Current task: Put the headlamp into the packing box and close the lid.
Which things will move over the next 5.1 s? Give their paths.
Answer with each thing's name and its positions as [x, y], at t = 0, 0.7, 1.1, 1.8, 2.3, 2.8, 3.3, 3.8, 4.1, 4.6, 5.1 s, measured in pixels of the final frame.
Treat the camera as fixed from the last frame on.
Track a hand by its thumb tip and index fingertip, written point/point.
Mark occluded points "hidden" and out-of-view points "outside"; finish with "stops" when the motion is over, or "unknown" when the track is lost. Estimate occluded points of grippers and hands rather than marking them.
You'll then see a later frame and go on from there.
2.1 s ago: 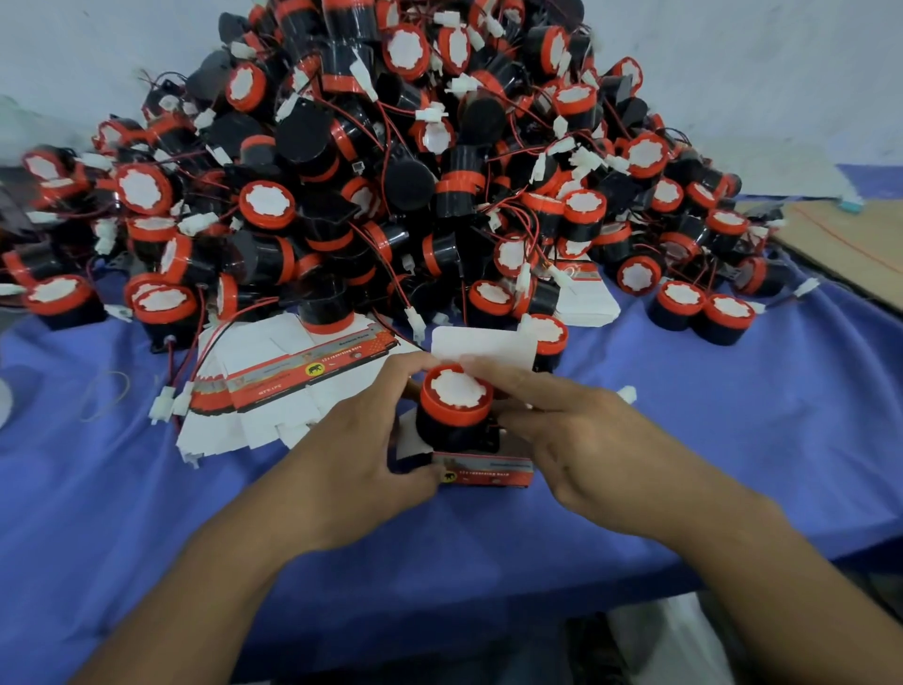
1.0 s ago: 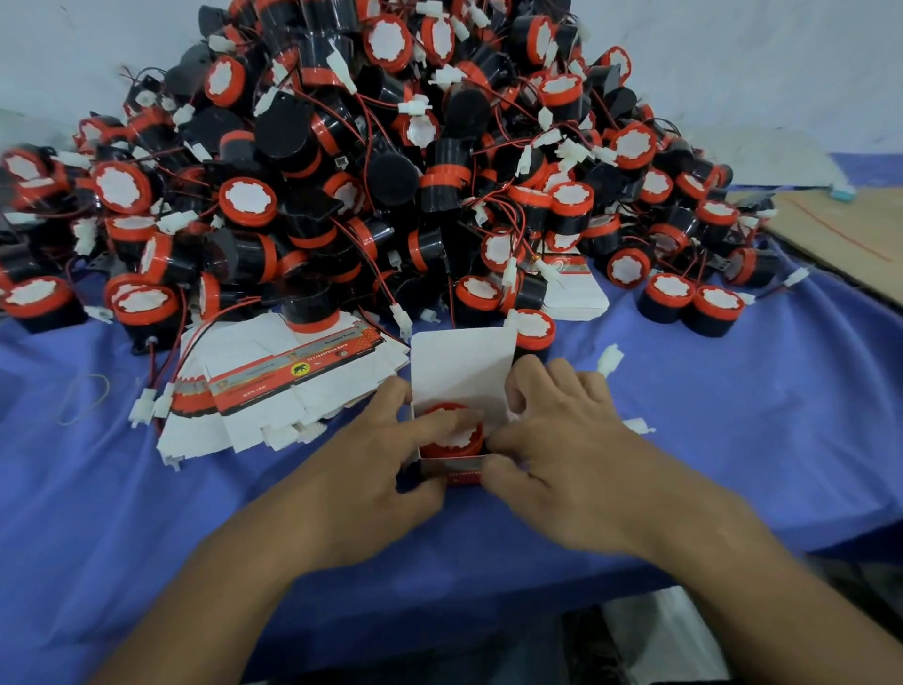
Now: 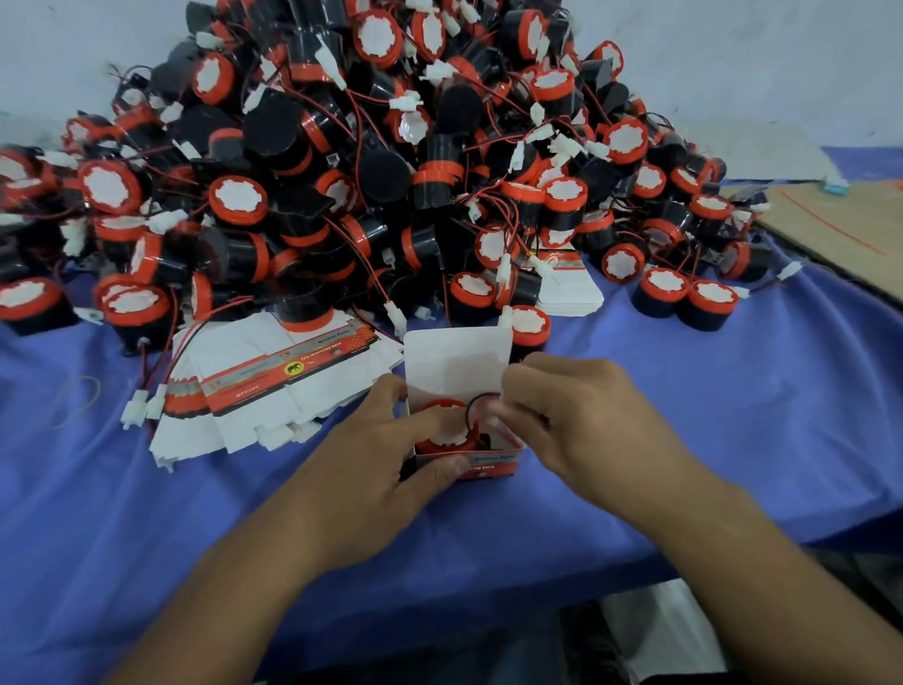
black and red headlamp: [444, 428] [447, 426] [449, 425] [451, 427] [455, 431] [466, 419] [460, 436] hidden hidden hidden hidden
left hand: [467, 461]/[491, 406] [469, 458]/[486, 403] [472, 457]/[487, 410] [474, 456]/[488, 407] [460, 426]/[477, 394] [461, 426]/[465, 425] [448, 424]/[426, 332] [466, 463]/[462, 394] [459, 435]/[464, 394] [457, 449]/[454, 392] [445, 461]/[439, 392]
right hand: [497, 399]/[530, 416] [524, 423]/[509, 438] [488, 408]/[524, 459] [501, 418]/[480, 432] [515, 413]/[482, 403] [475, 424]/[495, 411] [489, 416]/[497, 336] [483, 468]/[469, 411] [483, 429]/[463, 388] [486, 440]/[456, 394] [465, 460]/[451, 379]

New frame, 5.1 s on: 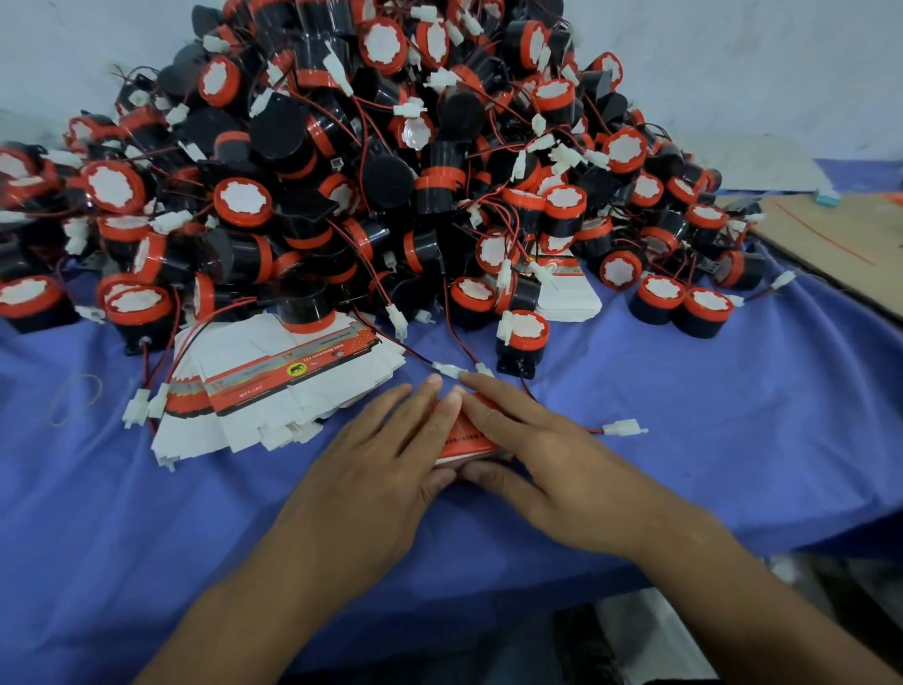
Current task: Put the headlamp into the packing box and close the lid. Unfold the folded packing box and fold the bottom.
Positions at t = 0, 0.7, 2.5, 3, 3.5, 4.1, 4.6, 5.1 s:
red and white packing box: [289, 370] [289, 370] [289, 370] hidden hidden [439, 359] [461, 390] [451, 383]
left hand: [446, 463]/[440, 395] [431, 460]/[436, 418] unknown

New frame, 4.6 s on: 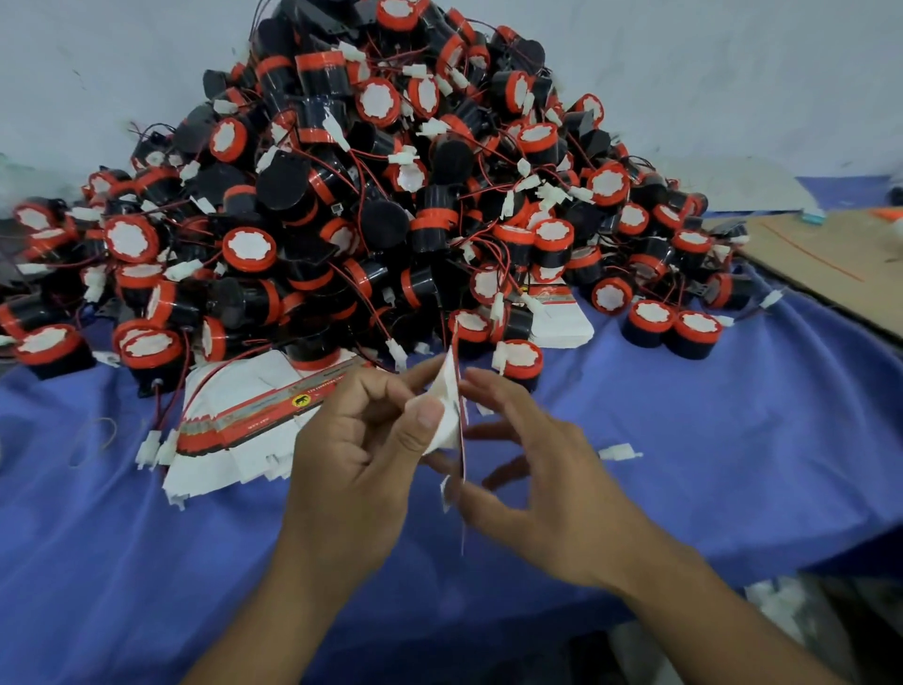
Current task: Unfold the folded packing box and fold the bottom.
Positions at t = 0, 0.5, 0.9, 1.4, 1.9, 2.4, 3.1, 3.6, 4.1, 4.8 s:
red and white packing box: [454, 424] [446, 416] [496, 439] [485, 441] [455, 443] [438, 434] [493, 450] [451, 439] [480, 449] [465, 418]
left hand: [441, 400]/[423, 413] [422, 443]/[402, 341] [473, 477]/[474, 435] [492, 474]/[462, 374] [451, 434]/[459, 394] [416, 398]/[429, 385] [529, 552]/[484, 391] [435, 439]/[448, 397] [493, 513]/[485, 390] [448, 425]/[450, 368]
right hand: [443, 481]/[459, 363] [508, 419]/[513, 439] [527, 405]/[504, 389] [493, 416]/[547, 337] [482, 490]/[452, 402] [458, 420]/[459, 345] [493, 426]/[493, 368] [457, 458]/[461, 369] [486, 448]/[484, 365] [524, 396]/[482, 349]

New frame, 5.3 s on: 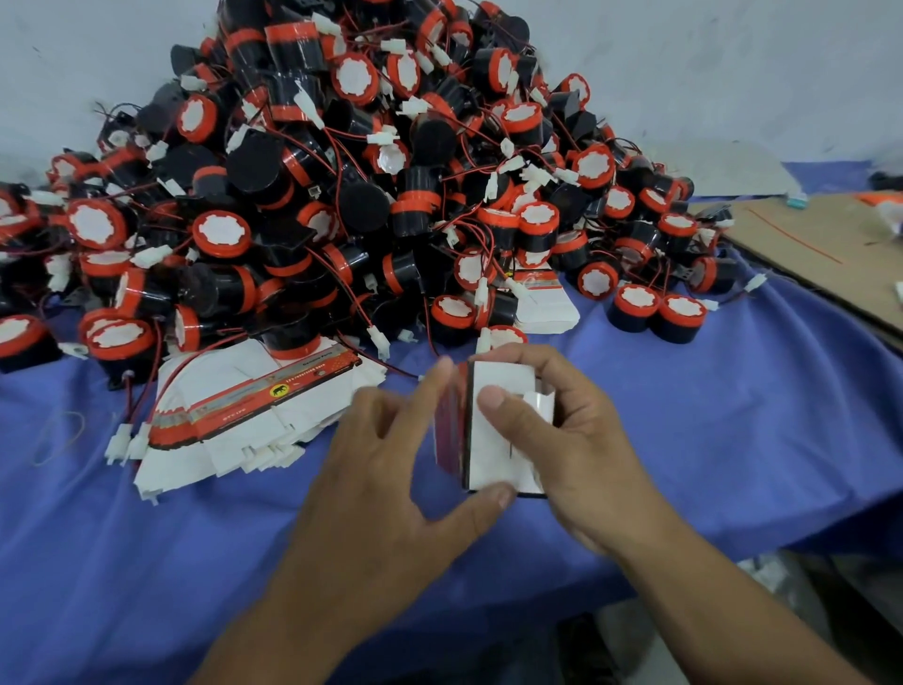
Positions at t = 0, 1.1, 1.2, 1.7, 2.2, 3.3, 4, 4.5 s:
red and white packing box: [494, 427] [449, 433] [448, 434] [435, 438] [438, 437] [446, 423] [469, 421] [476, 425]
left hand: [513, 499]/[463, 358] [475, 481]/[432, 360] [469, 479]/[432, 364] [463, 480]/[422, 371] [469, 474]/[415, 372] [417, 479]/[394, 442] [453, 446]/[438, 420] [440, 446]/[436, 403]
right hand: [483, 395]/[479, 366] [456, 430]/[453, 348] [457, 432]/[451, 349] [443, 423]/[462, 344] [441, 428]/[437, 358] [470, 471]/[472, 455] [450, 452]/[479, 390] [526, 420]/[534, 440]

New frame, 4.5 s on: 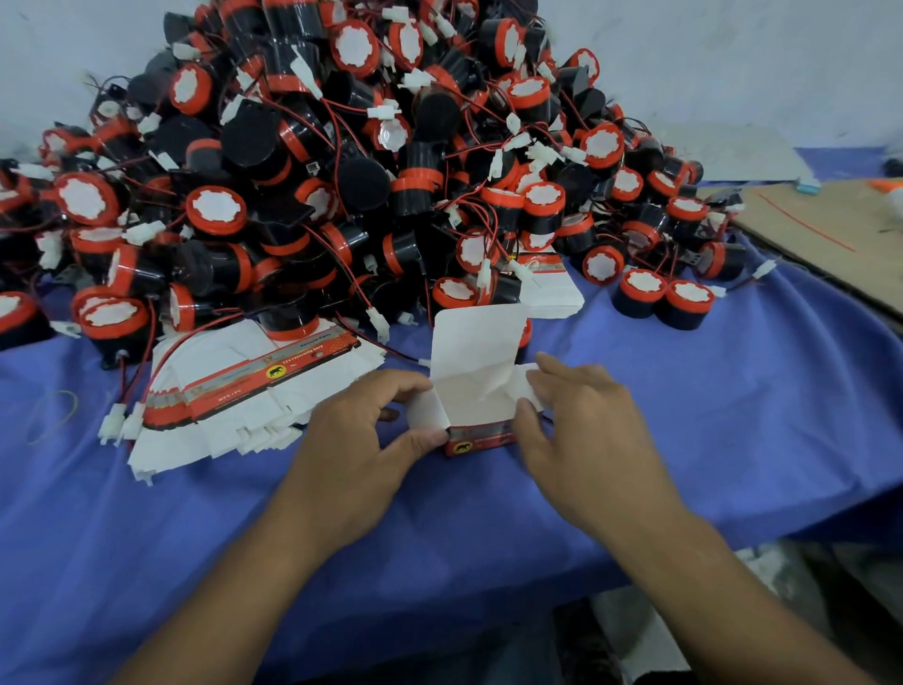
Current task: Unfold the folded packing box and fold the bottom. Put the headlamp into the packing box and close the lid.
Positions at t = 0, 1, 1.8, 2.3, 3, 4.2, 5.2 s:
red and white packing box: [477, 410] [442, 421] [443, 442] [436, 432] [452, 432] stops
black and red headlamp: [523, 338] [509, 339] [428, 403] [427, 415] [436, 419] [448, 418] [437, 426]
left hand: [439, 430]/[437, 385] [423, 458]/[402, 389] [446, 461]/[424, 373] [440, 461]/[433, 372] [433, 458]/[441, 394] [440, 458]/[450, 394] [446, 460]/[450, 388]
right hand: [528, 404]/[536, 426] [485, 359]/[503, 329] [448, 436]/[424, 404] [427, 434]/[431, 431] [558, 409]/[568, 422] [534, 353]/[543, 371] [502, 414]/[472, 428]

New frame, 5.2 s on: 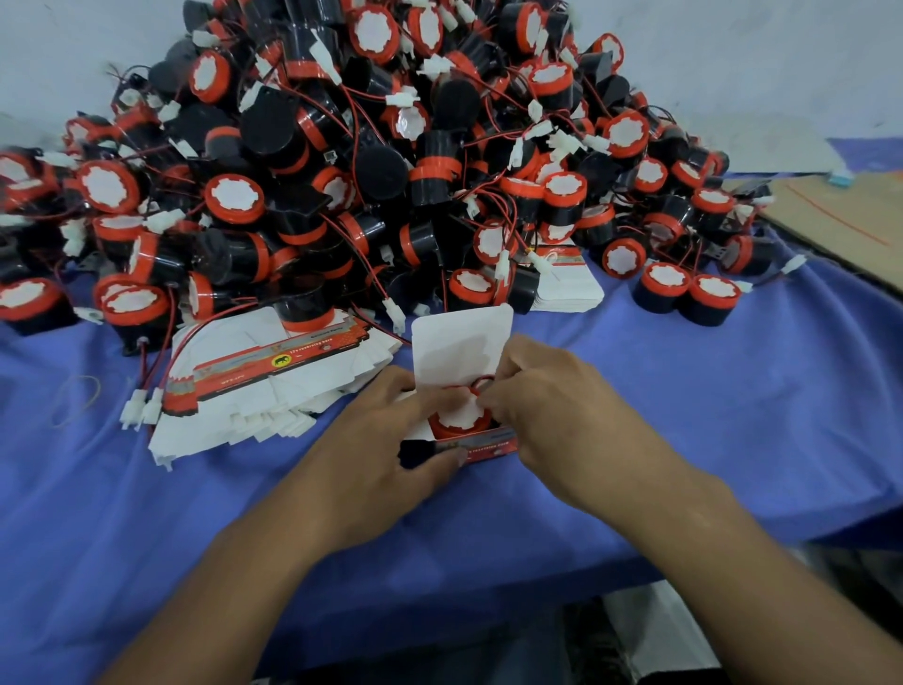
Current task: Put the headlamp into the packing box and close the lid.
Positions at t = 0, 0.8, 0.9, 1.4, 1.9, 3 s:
black and red headlamp: [460, 417] [465, 399] [465, 401] [471, 400] [472, 415] hidden
left hand: [463, 452]/[468, 380] [469, 430]/[428, 335] [471, 428]/[452, 354] [456, 407]/[470, 397] [437, 409]/[451, 359] [450, 415]/[451, 387]
right hand: [520, 408]/[489, 421] [506, 445]/[489, 401] [507, 444]/[490, 407] [558, 371]/[543, 370] [495, 397]/[471, 364] [488, 418]/[462, 370]

